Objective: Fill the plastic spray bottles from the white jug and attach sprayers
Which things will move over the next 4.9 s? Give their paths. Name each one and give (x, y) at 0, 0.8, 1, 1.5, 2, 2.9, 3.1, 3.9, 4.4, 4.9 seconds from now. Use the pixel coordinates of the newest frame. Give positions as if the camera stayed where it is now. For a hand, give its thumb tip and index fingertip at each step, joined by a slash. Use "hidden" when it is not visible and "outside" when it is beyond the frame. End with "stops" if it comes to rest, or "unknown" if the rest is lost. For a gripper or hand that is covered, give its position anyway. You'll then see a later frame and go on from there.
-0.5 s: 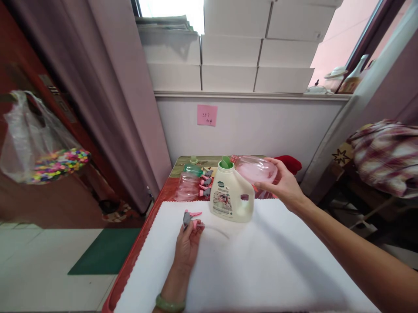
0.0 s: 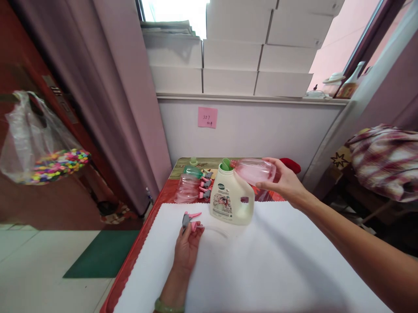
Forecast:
translucent pink plastic bottle: (255, 170) (253, 168) (253, 168) (253, 167) (252, 166) (253, 162) (252, 162) (247, 152) (237, 147) (235, 146)
right hand: (257, 184)/(261, 161) (258, 180)/(258, 156) (257, 180)/(258, 156) (257, 179)/(257, 154) (258, 178)/(257, 153) (256, 174)/(256, 147) (255, 171)/(258, 148) (250, 161)/(250, 134) (238, 153)/(237, 131) (235, 152)/(233, 129)

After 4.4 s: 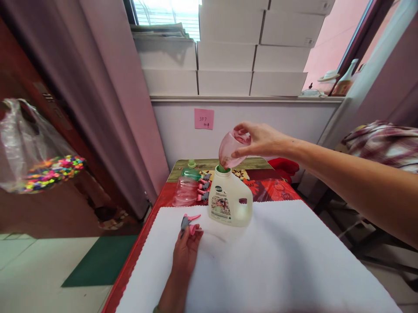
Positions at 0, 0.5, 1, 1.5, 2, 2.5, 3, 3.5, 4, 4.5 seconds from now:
translucent pink plastic bottle: (232, 149) (230, 148) (231, 148) (233, 148) (240, 153) (247, 153) (264, 224) (268, 243) (260, 246) (259, 248)
grey and pink trigger sprayer head: (187, 223) (186, 223) (187, 224) (187, 222) (187, 222) (187, 222) (179, 220) (181, 208) (205, 205) (220, 211)
left hand: (189, 226)/(190, 229) (189, 226)/(190, 227) (189, 227)/(190, 227) (189, 227)/(190, 227) (188, 227)/(190, 227) (189, 226)/(190, 226) (179, 224)/(182, 220) (181, 213)/(185, 210) (210, 210)/(209, 210) (223, 216)/(224, 216)
right hand: (233, 156)/(232, 133) (230, 154)/(228, 131) (231, 153)/(229, 132) (231, 154)/(233, 131) (242, 157)/(244, 135) (250, 161)/(254, 138) (280, 229)/(270, 212) (284, 259)/(279, 229) (272, 267)/(272, 231) (261, 277)/(279, 238)

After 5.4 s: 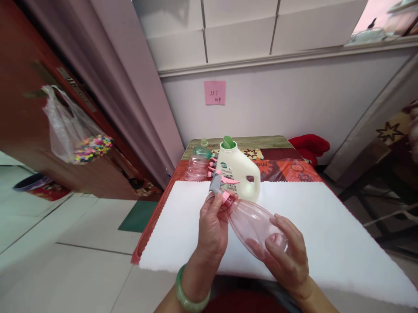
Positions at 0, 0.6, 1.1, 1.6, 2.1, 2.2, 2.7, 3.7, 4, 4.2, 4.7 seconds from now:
translucent pink plastic bottle: (257, 228) (253, 229) (255, 227) (253, 227) (254, 226) (254, 225) (249, 234) (238, 228) (245, 226) (243, 226) (244, 234)
grey and pink trigger sprayer head: (217, 184) (212, 186) (213, 187) (212, 184) (214, 182) (213, 182) (218, 185) (207, 181) (225, 184) (223, 187) (217, 194)
left hand: (223, 190)/(227, 192) (216, 190)/(221, 192) (219, 192)/(222, 192) (216, 190)/(223, 193) (217, 191)/(225, 193) (218, 191)/(226, 192) (218, 196)/(227, 195) (208, 192)/(216, 192) (228, 213)/(226, 192) (242, 220)/(234, 200) (222, 205)/(223, 201)
right hand: (256, 234)/(260, 242) (255, 233)/(251, 251) (257, 233)/(254, 244) (255, 234)/(255, 241) (254, 234)/(255, 240) (250, 238)/(267, 227) (259, 217)/(232, 242) (256, 226)/(235, 224) (249, 240)/(243, 212) (248, 246)/(245, 214) (241, 257)/(252, 217)

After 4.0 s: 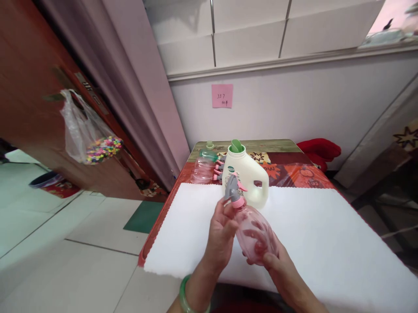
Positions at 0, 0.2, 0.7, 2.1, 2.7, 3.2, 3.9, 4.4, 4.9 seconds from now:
translucent pink plastic bottle: (255, 235) (252, 235) (253, 243) (198, 192) (193, 189) stops
grey and pink trigger sprayer head: (233, 189) (230, 192) (225, 199) (216, 191) stops
left hand: (239, 221)/(235, 198) (253, 229)/(244, 207) (231, 212)/(232, 208) (197, 199)/(193, 178) (198, 208)/(177, 195) (199, 212)/(195, 201) (200, 209)/(197, 201) stops
right hand: (260, 250)/(252, 219) (258, 257)/(254, 221) (251, 267)/(261, 225) (265, 234)/(265, 231) (263, 235)/(270, 220) (263, 234)/(268, 222) (266, 231)/(269, 220) (314, 209)/(323, 196) (325, 214)/(337, 198)

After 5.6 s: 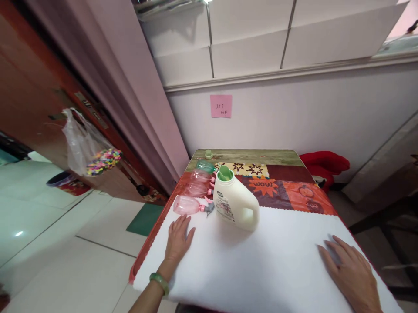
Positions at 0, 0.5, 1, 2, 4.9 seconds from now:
white jug with green spout: (234, 201) (234, 201) (234, 201) (235, 198) (168, 219)
left hand: (192, 229)/(191, 218) (191, 229)/(185, 219) (190, 213)/(172, 199) (225, 221)/(225, 218) (249, 218)/(245, 196)

